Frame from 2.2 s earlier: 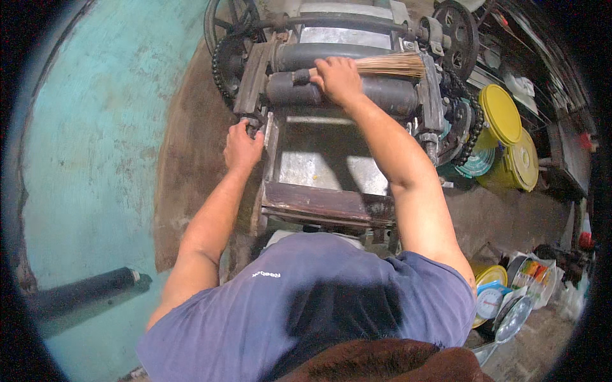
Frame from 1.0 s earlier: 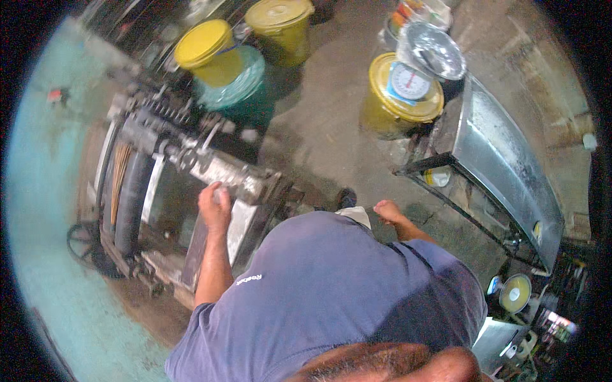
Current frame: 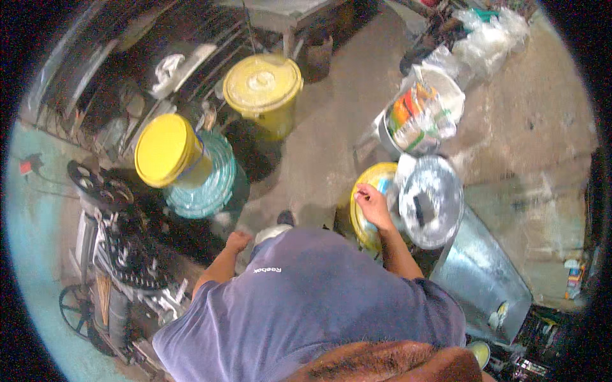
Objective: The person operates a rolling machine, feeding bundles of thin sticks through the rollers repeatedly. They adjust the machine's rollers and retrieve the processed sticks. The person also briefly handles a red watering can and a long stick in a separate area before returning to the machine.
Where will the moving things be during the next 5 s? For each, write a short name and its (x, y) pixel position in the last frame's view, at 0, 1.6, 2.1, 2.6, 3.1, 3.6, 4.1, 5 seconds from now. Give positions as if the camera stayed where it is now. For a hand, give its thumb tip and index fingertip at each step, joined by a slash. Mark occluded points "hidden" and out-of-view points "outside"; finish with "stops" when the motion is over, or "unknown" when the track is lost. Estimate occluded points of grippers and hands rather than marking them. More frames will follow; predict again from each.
left hand: (252, 237)/(248, 235) (359, 9)/(356, 10) outside outside outside outside outside outside
right hand: (354, 197)/(357, 188) (393, 84)/(395, 89) (408, 29)/(408, 32) (408, 31)/(408, 34) (419, 17)/(419, 19) (418, 8)/(419, 9) outside (467, 7)/(471, 10)

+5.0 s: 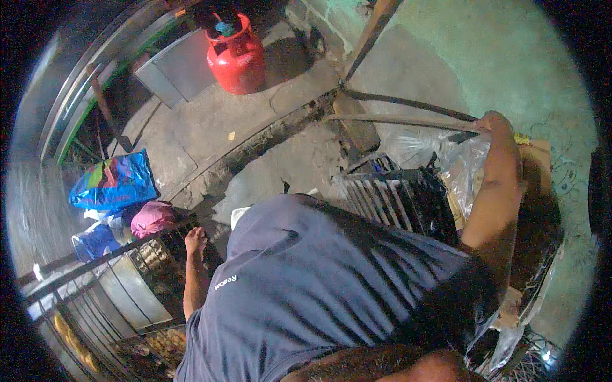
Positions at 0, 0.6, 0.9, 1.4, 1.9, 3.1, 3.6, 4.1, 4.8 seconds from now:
long dark wooden stick: (416, 104) (388, 74) (380, 72) (362, 88) hidden hidden hidden (212, 102) (133, 94)
metal oven door: hidden hidden (49, 91) hidden hidden (55, 72) (52, 95) (42, 82) (63, 54)
left hand: (200, 227)/(201, 226) (168, 199)/(167, 198) (106, 132)/(109, 131) unknown
right hand: (479, 126)/(486, 123) (450, 61)/(459, 57) (421, 45)/(431, 45) (391, 85)/(396, 84) (348, 131)/(355, 125) (276, 133)/(284, 118) (265, 131)/(273, 111) (253, 118)/(261, 98) (142, 75)/(152, 59)

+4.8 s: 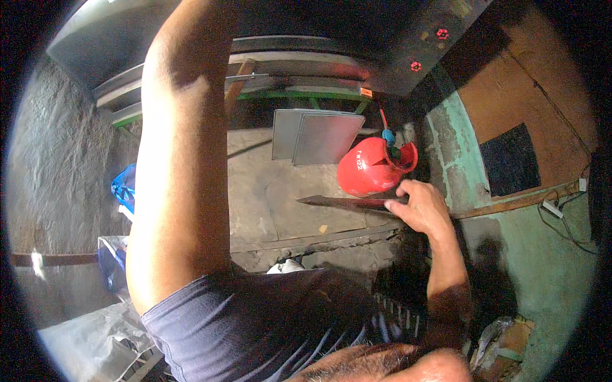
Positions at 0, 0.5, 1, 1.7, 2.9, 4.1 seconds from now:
long dark wooden stick: (354, 202) (365, 195) (384, 186) (321, 162) (335, 155) (332, 158)
metal oven door: (268, 17) (284, 12) (289, 17) stops
left hand: outside outside (355, 78)/(356, 60) (306, 127)/(290, 117) (325, 128)/(309, 118) (318, 131)/(300, 123)
right hand: (392, 208)/(402, 195) (399, 183)/(411, 171) (403, 136)/(415, 119) (386, 146)/(398, 141) (384, 155)/(387, 149) (386, 153)/(388, 149)

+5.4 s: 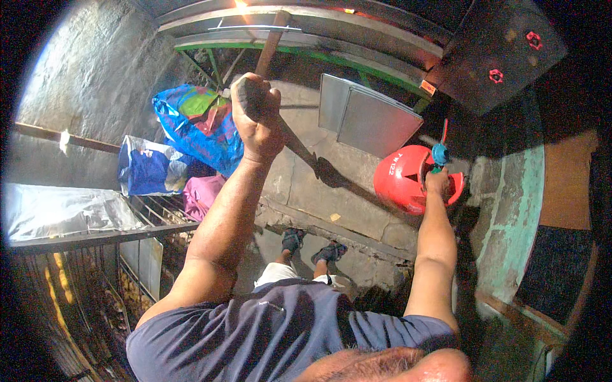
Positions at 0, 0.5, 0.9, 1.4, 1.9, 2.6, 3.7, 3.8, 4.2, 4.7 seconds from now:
long dark wooden stick: (286, 136) (277, 136) (295, 152) (387, 242) (446, 332) (440, 312) hidden hidden hidden hidden
left hand: (274, 92)/(258, 80) (260, 93)/(248, 84) (287, 112)/(275, 96) (394, 292)/(427, 269) (298, 213)/(300, 200) (269, 220)/(272, 212) (262, 347)/(265, 346) (286, 352)/(289, 351) (289, 355)/(294, 354) (309, 377)/(314, 376)
right hand: (431, 174)/(442, 168) (429, 169)/(443, 167) (425, 172)/(441, 168) (408, 257)/(412, 248) (454, 358)/(457, 359) (449, 339)/(456, 338) (315, 249)/(313, 243) (299, 246)/(300, 243) (257, 266)/(260, 266) (223, 339)/(225, 337)

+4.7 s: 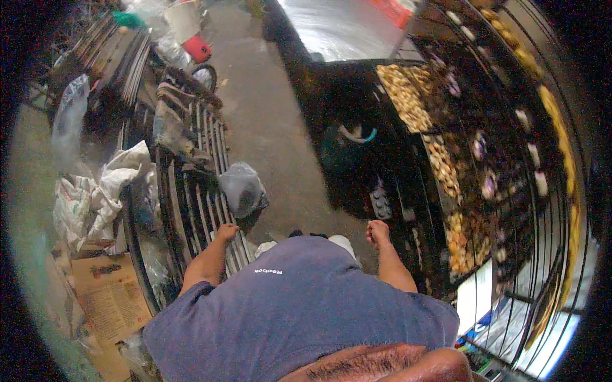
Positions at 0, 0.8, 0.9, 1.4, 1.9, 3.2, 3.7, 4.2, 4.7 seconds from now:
left hand: (240, 228)/(236, 229) (240, 178)/(239, 179) (235, 172)/(235, 175) (218, 81)/(218, 85) (210, 70)/(209, 72) (209, 7)/(210, 9) outside outside outside
right hand: (369, 222)/(368, 225) (289, 60)/(289, 57) (283, 57)/(284, 53) (267, 30)/(268, 28) outside outside outside outside outside

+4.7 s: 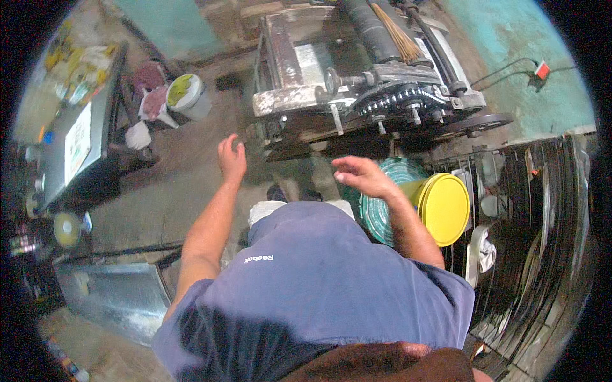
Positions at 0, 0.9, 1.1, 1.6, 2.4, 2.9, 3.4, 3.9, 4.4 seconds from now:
bundle of thin sticks (hand broom): (392, 31) (390, 35) (400, 29) (457, 7) (460, 60) (474, 67) (493, 68) (483, 62) (494, 68)
left hand: (242, 146)/(236, 137) (287, 93)/(277, 87) (284, 93)/(274, 87) stops
right hand: (343, 174)/(337, 161) (382, 25)/(389, 25) (393, 17)/(395, 19) outside (477, 39)/(479, 46) (490, 48)/(492, 55) (497, 49)/(495, 55) (487, 36)/(484, 41) (501, 47)/(498, 51)

